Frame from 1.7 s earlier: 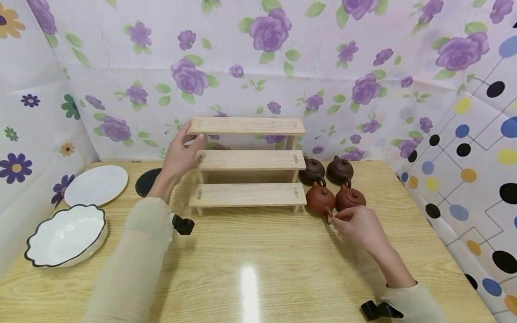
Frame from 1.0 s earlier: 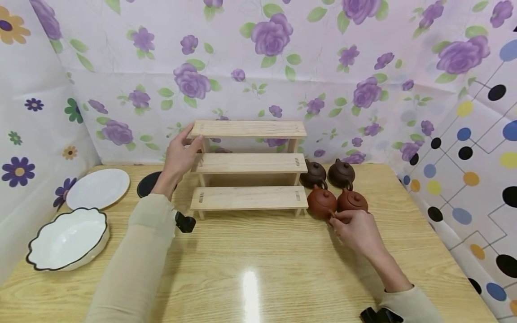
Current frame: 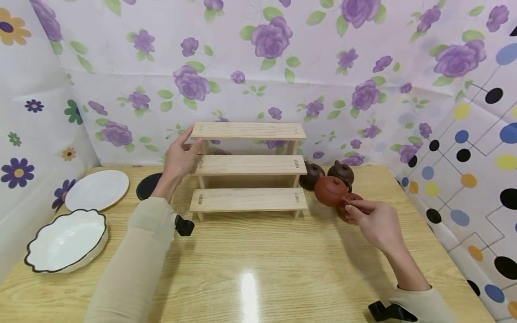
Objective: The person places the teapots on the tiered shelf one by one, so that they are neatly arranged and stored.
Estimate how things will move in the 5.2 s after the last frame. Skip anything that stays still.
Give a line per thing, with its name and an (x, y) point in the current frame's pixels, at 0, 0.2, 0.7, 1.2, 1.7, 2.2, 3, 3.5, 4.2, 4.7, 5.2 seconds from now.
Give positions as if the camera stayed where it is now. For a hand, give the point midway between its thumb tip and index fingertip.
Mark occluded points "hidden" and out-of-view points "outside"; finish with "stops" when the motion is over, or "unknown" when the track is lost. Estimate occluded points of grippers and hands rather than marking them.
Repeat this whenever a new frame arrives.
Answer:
round red clay teapot: (330, 190) (333, 182) (320, 160) (292, 139) (263, 128) (248, 127) (233, 120) (222, 122) (213, 121) stops
right hand: (341, 204) (343, 195) (335, 170) (309, 147) (281, 132) (268, 129) (252, 120) (240, 119) (231, 119) (232, 120) (250, 103)

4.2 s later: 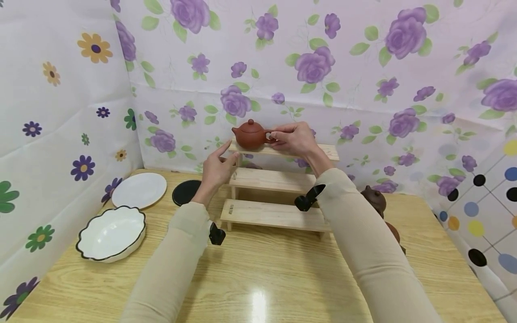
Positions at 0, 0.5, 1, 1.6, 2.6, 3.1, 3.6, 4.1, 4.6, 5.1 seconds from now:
right hand: (267, 135) (268, 136) (288, 121) (359, 128) (403, 223) (398, 238) (392, 242) (392, 242) (396, 243) (399, 234)

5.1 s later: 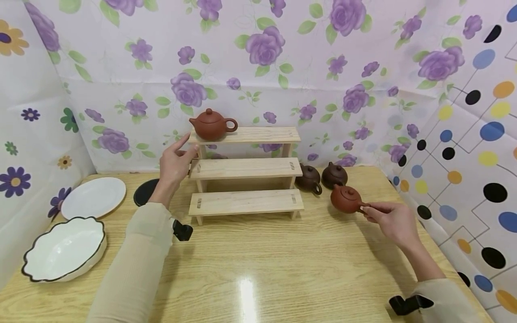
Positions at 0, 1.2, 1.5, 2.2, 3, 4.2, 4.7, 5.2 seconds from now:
red clay teapot with flat lid: (346, 199) (336, 176) (334, 173) (327, 164) (308, 144) (279, 124) (276, 124) (275, 126)
right hand: (359, 206) (351, 179) (349, 174) (342, 164) (324, 143) (295, 121) (291, 121) (289, 121)

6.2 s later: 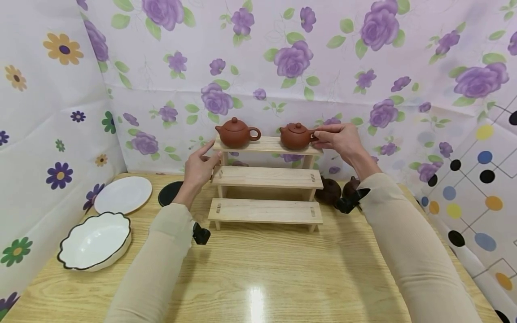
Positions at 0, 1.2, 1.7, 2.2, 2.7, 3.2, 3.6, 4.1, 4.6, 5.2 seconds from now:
dark brown clay teapot: (329, 191) (329, 191) (329, 191) (329, 191) (329, 191) (329, 191) (329, 190) (329, 190) (330, 191) (341, 178)
left hand: (216, 145) (216, 144) (209, 157) (215, 171) (215, 175) stops
right hand: (311, 133) (328, 124) (350, 133) (351, 173) (342, 193) (338, 196) (334, 199) (333, 199) (335, 198) (350, 187)

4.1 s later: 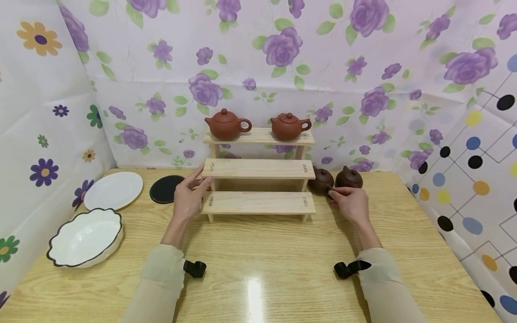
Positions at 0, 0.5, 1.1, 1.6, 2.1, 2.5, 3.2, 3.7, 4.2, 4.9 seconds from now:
dark brown clay teapot: (321, 181) (322, 182) (332, 169) (332, 167) (313, 165) (303, 162) (282, 157) (265, 155) (246, 157) (229, 158)
right hand: (325, 190) (327, 188) (342, 177) (346, 174) (330, 170) (320, 166) (302, 159) (285, 155) (265, 156) (247, 157)

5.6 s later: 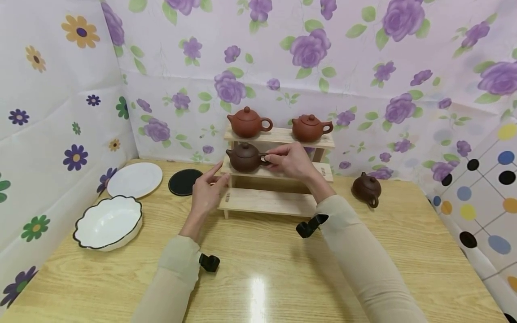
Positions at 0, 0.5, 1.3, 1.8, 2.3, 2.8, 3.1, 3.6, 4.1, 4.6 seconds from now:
dark brown clay teapot: (366, 188) (366, 188) (366, 188) (366, 188) (366, 188) (376, 186) (375, 185) (375, 186) (380, 181) (381, 172)
right hand: (261, 157) (262, 157) (341, 152) (376, 187) (372, 196) (369, 197) (368, 197) (370, 197) (375, 193) (378, 185)

